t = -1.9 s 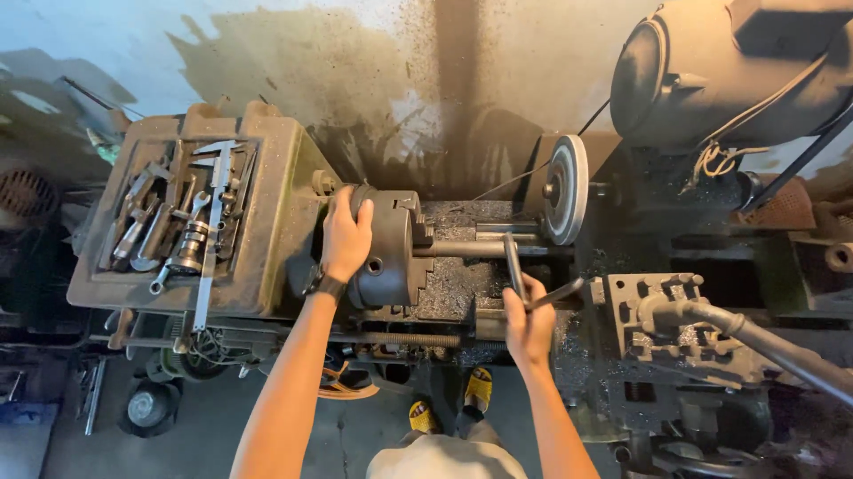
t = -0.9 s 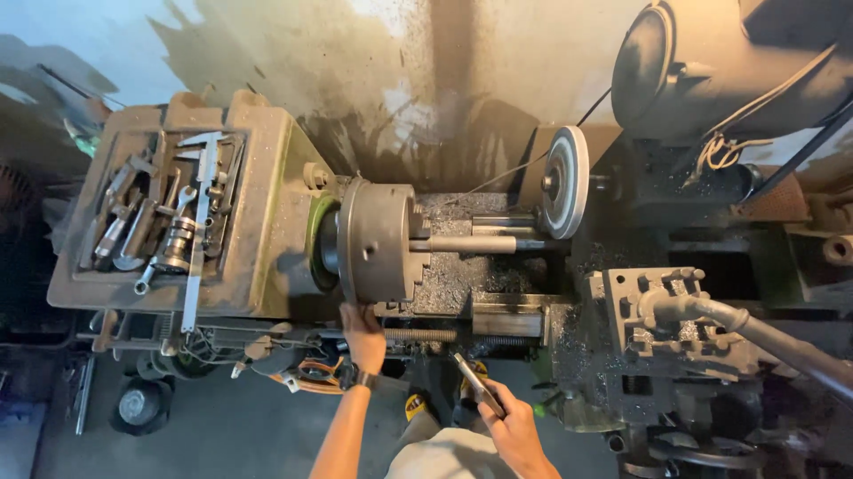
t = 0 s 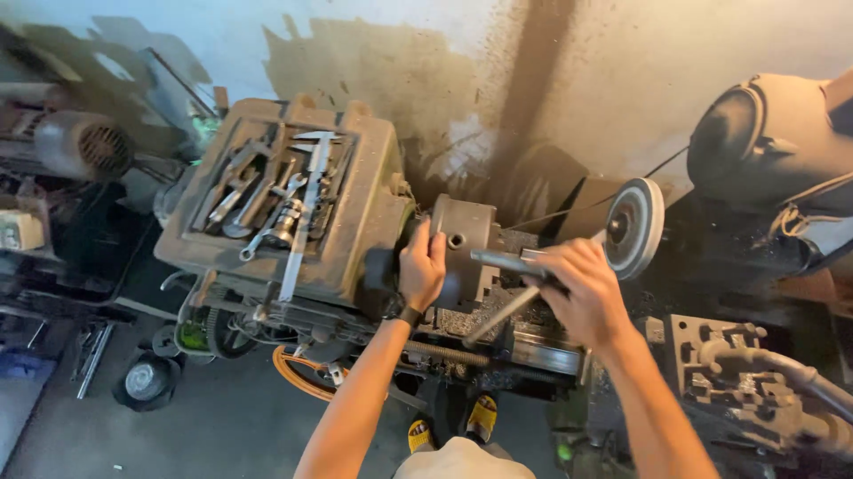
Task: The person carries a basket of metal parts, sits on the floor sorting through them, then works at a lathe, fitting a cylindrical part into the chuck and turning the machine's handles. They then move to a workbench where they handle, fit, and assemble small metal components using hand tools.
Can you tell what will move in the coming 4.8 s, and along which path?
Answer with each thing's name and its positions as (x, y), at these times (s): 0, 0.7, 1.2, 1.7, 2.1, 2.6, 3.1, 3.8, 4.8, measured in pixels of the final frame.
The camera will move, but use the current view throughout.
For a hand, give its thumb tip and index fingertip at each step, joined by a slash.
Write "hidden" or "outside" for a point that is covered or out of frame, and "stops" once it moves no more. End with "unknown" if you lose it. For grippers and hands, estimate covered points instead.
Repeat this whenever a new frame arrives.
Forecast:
large T-handle chuck key: (530, 277) (462, 230) (450, 225) (458, 212) (463, 177) (468, 284) (446, 344) (455, 358) (455, 358)
left hand: (440, 234)/(431, 217) (438, 288)/(428, 266) (445, 294)/(423, 262) (419, 238)/(400, 244) (416, 199)/(407, 204) (472, 315)/(436, 274) (453, 347)/(448, 349) (424, 296)/(415, 291) (549, 344)/(558, 325)
right hand: (536, 289)/(533, 266) (480, 226)/(475, 224) (465, 225)/(447, 219) (474, 213)/(493, 177) (471, 177)/(489, 158) (589, 343)/(580, 339) (567, 473)/(567, 464) unknown

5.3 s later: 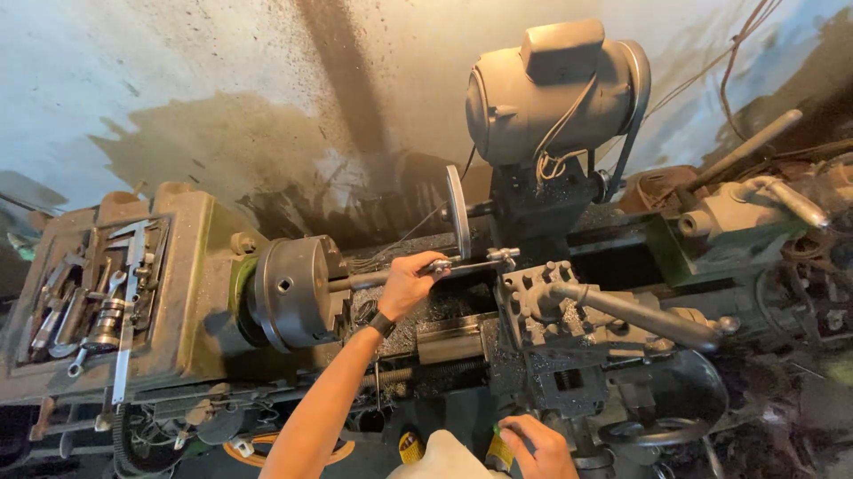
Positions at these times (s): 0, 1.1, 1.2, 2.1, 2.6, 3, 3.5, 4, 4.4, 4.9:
gauge stand with jointed metal arm: (460, 263) (440, 273) (441, 271) (433, 270) (407, 282) (415, 287) (416, 292) (420, 287) (428, 281) (428, 279)
small T-handle socket wrench: hidden hidden hidden hidden (743, 390) (648, 274) (596, 251) (583, 252) (636, 281) (754, 341)
left hand: (444, 273)/(445, 263) (421, 282)/(424, 269) (421, 283)/(423, 264) (419, 280)/(415, 262) (399, 286)/(392, 276) (406, 285)/(399, 274) (407, 289)/(399, 277) (412, 286)/(404, 274) (421, 282)/(413, 265) (422, 288)/(411, 264)
right hand: (507, 431)/(506, 423) (505, 446)/(506, 435) (499, 445)/(501, 433) (656, 388)/(646, 362) (760, 408)/(761, 392) (659, 280)/(649, 271) (604, 247)/(602, 258) (598, 260)/(590, 253) (651, 296)/(641, 294) (759, 367)/(751, 360)

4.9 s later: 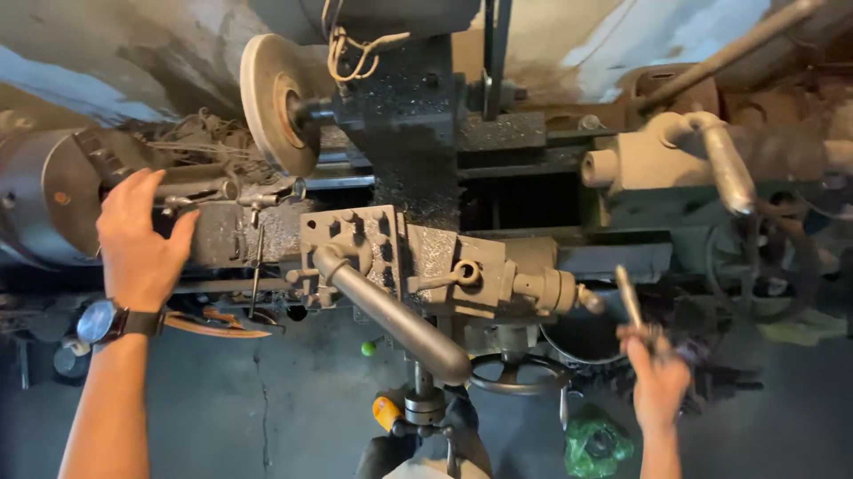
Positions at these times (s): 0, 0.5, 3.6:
gauge stand with jointed metal arm: (213, 201) (191, 189) hidden
small T-handle socket wrench: (634, 313) (533, 306) hidden
lathe carriage with tool post and grinder: (350, 255) (350, 255) (362, 236)
left hand: (197, 214)/(165, 183) (163, 225)/(121, 191) unknown
right hand: (626, 342)/(623, 332) (516, 328)/(515, 308) (495, 420)/(484, 425)

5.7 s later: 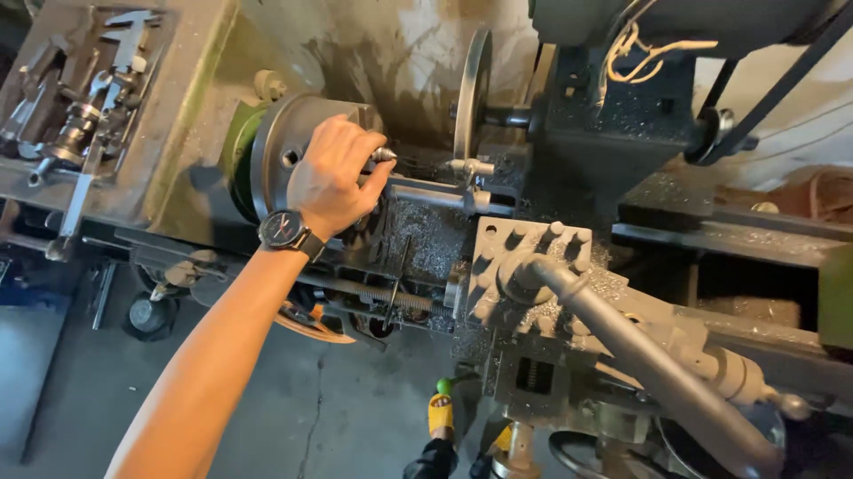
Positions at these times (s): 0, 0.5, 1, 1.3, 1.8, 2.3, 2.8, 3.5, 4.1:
gauge stand with jointed metal arm: (420, 161) (432, 161) (436, 178) (444, 190) (436, 196) stops
short camshaft with bearings: (73, 136) (73, 136) (73, 136) (73, 136) (73, 136) (73, 136) (48, 135) (196, 332) outside
left hand: (387, 163)/(380, 141) (394, 166)/(385, 143) (396, 174)/(388, 153) (400, 201)/(393, 179) (403, 223)/(389, 175) (29, 159)/outside (45, 172)/(44, 149) (165, 366)/(166, 339) outside/(93, 467)

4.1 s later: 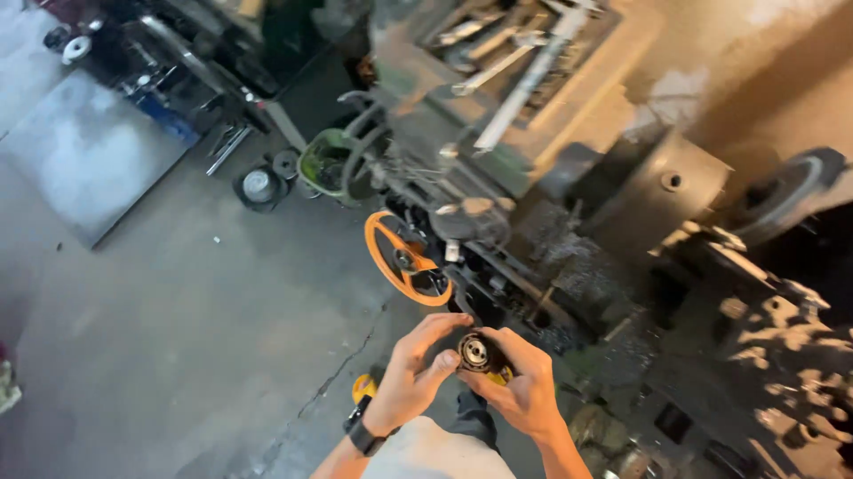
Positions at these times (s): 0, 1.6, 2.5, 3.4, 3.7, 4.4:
short camshaft with bearings: (476, 351) hidden (232, 258) (218, 248) (228, 246) (234, 247)
thin dark metal rod: hidden hidden hidden (315, 260) (292, 261) (282, 266)
right hand: (460, 372)/(474, 335) (373, 202)/(376, 198) (335, 221)/(337, 217) (320, 269)/(320, 273) (300, 272)/(301, 274) (291, 274)/(291, 274)

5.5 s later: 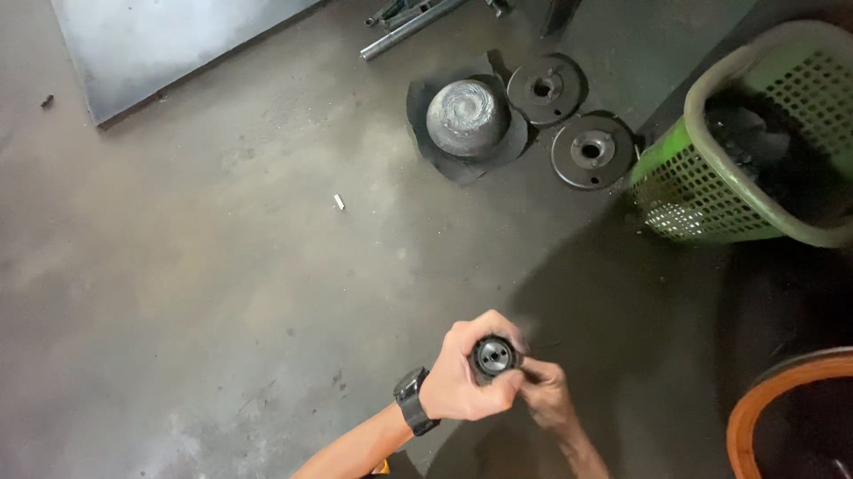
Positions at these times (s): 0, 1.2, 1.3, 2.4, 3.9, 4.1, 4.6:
short camshaft with bearings: (493, 355) (419, 285) (419, 284) (459, 317) (456, 320) stops
thin dark metal rod: (525, 369) (516, 358) (521, 353) (507, 357) (488, 373) (488, 368) (495, 366)
left hand: (513, 373)/(514, 348) (391, 254)/(407, 263) (390, 255)/(405, 264) (480, 308)/(472, 304) (479, 309)/(475, 317) (471, 304)/(467, 315) (473, 299)/(471, 307)
right hand: (508, 376)/(499, 369) (529, 370)/(520, 355) (522, 376)/(520, 356) (501, 360)/(496, 361) (496, 381)/(497, 405) (490, 378)/(490, 396) (490, 374)/(491, 384)

